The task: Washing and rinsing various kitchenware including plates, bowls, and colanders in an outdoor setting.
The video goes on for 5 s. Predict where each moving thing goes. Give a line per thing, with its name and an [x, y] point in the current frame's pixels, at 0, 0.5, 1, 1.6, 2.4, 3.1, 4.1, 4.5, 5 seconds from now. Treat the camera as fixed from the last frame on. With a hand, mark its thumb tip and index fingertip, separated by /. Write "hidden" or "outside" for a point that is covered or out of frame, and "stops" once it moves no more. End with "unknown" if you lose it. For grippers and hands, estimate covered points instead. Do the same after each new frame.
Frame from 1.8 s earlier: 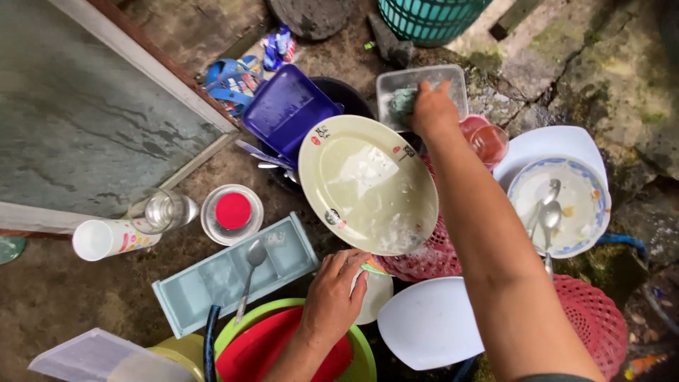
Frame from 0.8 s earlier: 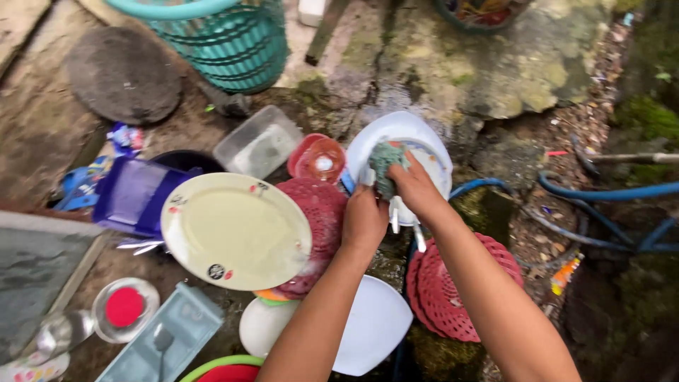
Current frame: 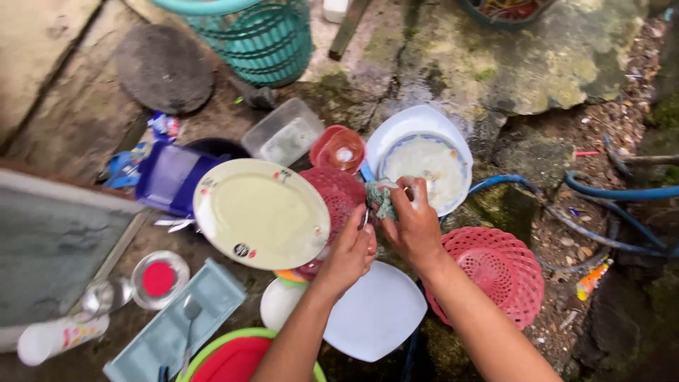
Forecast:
green scrubbing cloth: [381, 198] [286, 268] [245, 255] [222, 274] [233, 274] [219, 319] [230, 281] [245, 273] [258, 271]
metal spoon: [367, 214] [278, 290] [237, 309] [225, 298] [207, 296] [193, 294] [231, 291] [245, 294] [258, 287]
left hand: [368, 229]/[363, 204] [292, 298]/[291, 267] [240, 321]/[256, 311] [247, 320]/[249, 295] [236, 326]/[253, 315] [182, 303]/[209, 276] [228, 301]/[228, 270] [250, 306]/[250, 272] [250, 310]/[261, 295]
right hand: [380, 218]/[380, 196] [301, 278]/[294, 260] [244, 263]/[248, 249] [215, 291]/[215, 268] [235, 290]/[231, 270] [212, 333]/[220, 312] [236, 282]/[242, 268] [253, 281]/[252, 269] [247, 267]/[255, 262]

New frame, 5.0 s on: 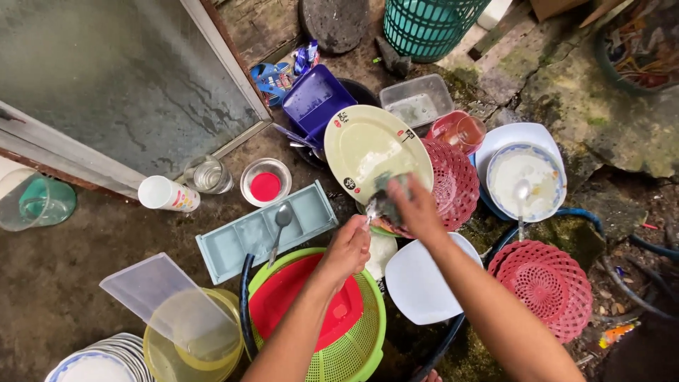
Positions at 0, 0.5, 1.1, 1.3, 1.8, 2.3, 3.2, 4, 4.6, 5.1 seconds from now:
green scrubbing cloth: [390, 196] [383, 186] [372, 170] [328, 211] [324, 218] [442, 200] [588, 204] [420, 194] [367, 198] [366, 226]
metal spoon: [372, 212] [356, 203] [343, 213] [323, 207] [290, 211] stops
metal spoon: [521, 204] [521, 204] [521, 204] [521, 204] [521, 204] [521, 204] [528, 189] [407, 209] [353, 225] [362, 225]
left hand: [364, 228]/[372, 220] [349, 213]/[355, 232] [338, 229]/[346, 217] [321, 223]/[328, 236] [279, 235]/[262, 220] [405, 192]/[388, 165] [511, 200]/[503, 182] [412, 218]/[414, 195] [363, 207]/[368, 231] [366, 207]/[375, 221]
right hand: [386, 188]/[387, 189] [372, 181]/[376, 188] [358, 174]/[366, 171] [318, 208]/[322, 209] [312, 212]/[322, 216] [439, 190]/[440, 195] [589, 198]/[591, 196] [421, 194]/[431, 192] [363, 187]/[362, 202] [362, 221]/[354, 230]

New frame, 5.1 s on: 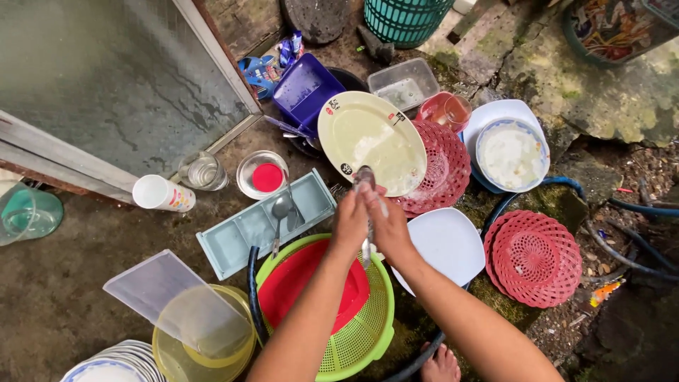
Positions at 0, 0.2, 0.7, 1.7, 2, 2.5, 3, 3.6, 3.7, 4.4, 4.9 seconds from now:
green scrubbing cloth: [369, 204] [357, 226] [343, 182] [338, 178] [332, 171] [326, 186] [547, 223] [588, 269] [600, 218] [440, 135] [367, 167]
metal spoon: [366, 202] [339, 189] [340, 216] [330, 195] [325, 194] [280, 213] [289, 226] stops
red perforated plastic basket: [534, 257] [534, 257] [534, 257] [534, 257] [534, 257] [534, 257] [534, 257] [561, 245] [579, 220] [472, 143] [340, 139]
left hand: [368, 184]/[377, 199] [337, 165]/[355, 179] [349, 201]/[355, 203] [334, 215]/[343, 204] [320, 217]/[324, 196] [288, 237]/[282, 219] [467, 234]/[465, 220] [537, 236]/[528, 223] [548, 215]/[543, 206] [426, 156]/[429, 155] [292, 164]/[307, 178]
right hand: [365, 199]/[357, 209] [351, 219]/[349, 229] [347, 185]/[354, 177] [328, 190]/[327, 183] [324, 173]/[327, 170] [320, 184]/[325, 187] [544, 211]/[540, 203] [583, 252]/[601, 246] [584, 221]/[602, 212] [443, 152]/[453, 119] [367, 176]/[362, 149]

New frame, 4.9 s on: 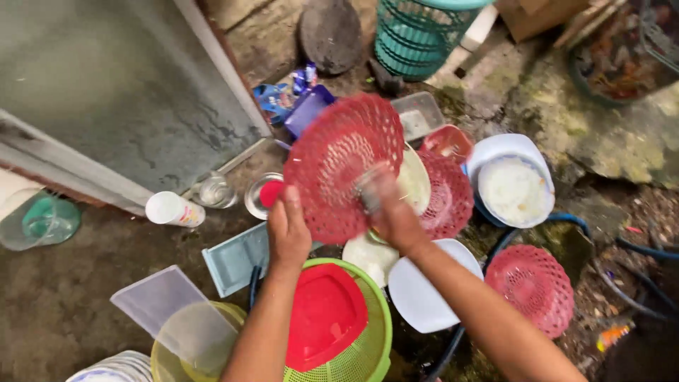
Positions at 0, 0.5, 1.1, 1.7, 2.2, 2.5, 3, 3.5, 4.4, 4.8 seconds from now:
green scrubbing cloth: [369, 193] [338, 183] [330, 224] [320, 178] [310, 219] [320, 171] [436, 130] [400, 123] [583, 280] [547, 316]
red perforated plastic basket: [344, 167] [360, 187] [291, 208] [335, 216] [296, 166] [336, 209] [371, 187] [377, 179] [407, 183] [407, 183]
left hand: [296, 189]/[310, 202] [307, 201]/[322, 207] [270, 195]/[275, 181] [329, 230]/[338, 241] [273, 199]/[281, 187] [304, 218]/[320, 217] [375, 226]/[386, 218] [384, 244]/[395, 209] [492, 254]/[494, 238] [496, 274]/[488, 266]
right hand: [369, 202]/[364, 176] [343, 195]/[346, 163] [331, 240]/[325, 218] [318, 189]/[312, 173] [308, 224]/[306, 204] [325, 162]/[319, 154] [437, 107]/[433, 119] [413, 125]/[409, 112] [593, 284]/[594, 273] [555, 322]/[559, 316]

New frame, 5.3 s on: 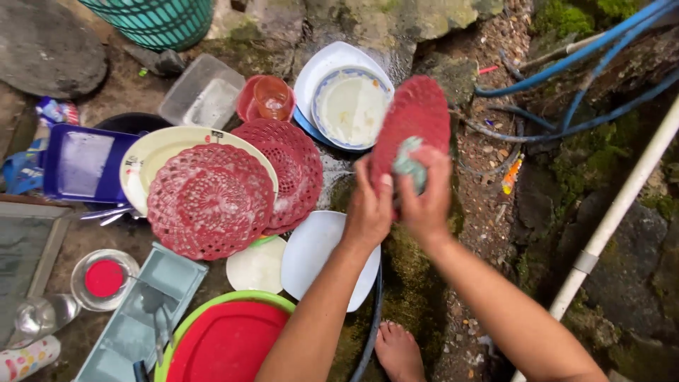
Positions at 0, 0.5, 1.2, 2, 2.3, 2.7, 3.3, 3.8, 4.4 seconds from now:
green scrubbing cloth: [410, 164] [298, 187] [156, 265] [177, 250] [156, 266] [135, 271] [87, 283] [160, 249] [179, 205]
red perforated plastic basket: [412, 143] [272, 147] [145, 200] [147, 208] [187, 201] [145, 238] [166, 206] [90, 224] [125, 217]
left hand: [382, 175]/[378, 157] [229, 207]/[250, 213] [102, 282]/[135, 272] [91, 289]/[123, 272] [118, 276]/[149, 262] [96, 282]/[47, 296] [130, 276]/[158, 281] [54, 299]/[73, 281] [12, 290]/[48, 285]
right hand: [405, 177]/[409, 158] [301, 202]/[297, 185] [176, 269]/[165, 257] [194, 255]/[185, 243] [172, 274]/[168, 258] [158, 226]/[163, 199] [77, 284]/[95, 259] [155, 249]/[160, 238] [121, 206]/[123, 196]

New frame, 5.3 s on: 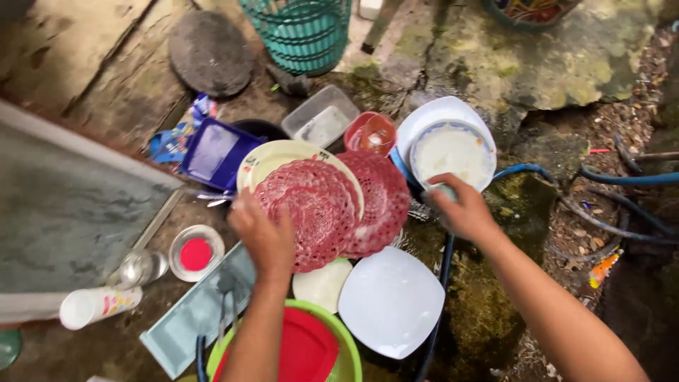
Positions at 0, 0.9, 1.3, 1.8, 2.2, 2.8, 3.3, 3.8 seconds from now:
green scrubbing cloth: [439, 197] [483, 214] [496, 219] [497, 226] [487, 218] [497, 213] [386, 189] [279, 274]
white bowl with blue patterned rim: [452, 157] [452, 157] [452, 157] [452, 157] [457, 158] [450, 141] [373, 199] [273, 232]
left hand: [284, 208]/[251, 182] [445, 171]/[443, 150] [466, 166]/[471, 138] [447, 170]/[448, 169] [422, 150]/[422, 128] [436, 141]/[422, 125] [344, 200]/[332, 187] [232, 248]/[239, 233]
right hand: [429, 193]/[425, 182] [482, 193]/[488, 181] [490, 202]/[497, 184] [492, 210]/[497, 191] [486, 197]/[490, 185] [498, 194]/[505, 188] [381, 209]/[373, 182] [283, 295]/[271, 258]

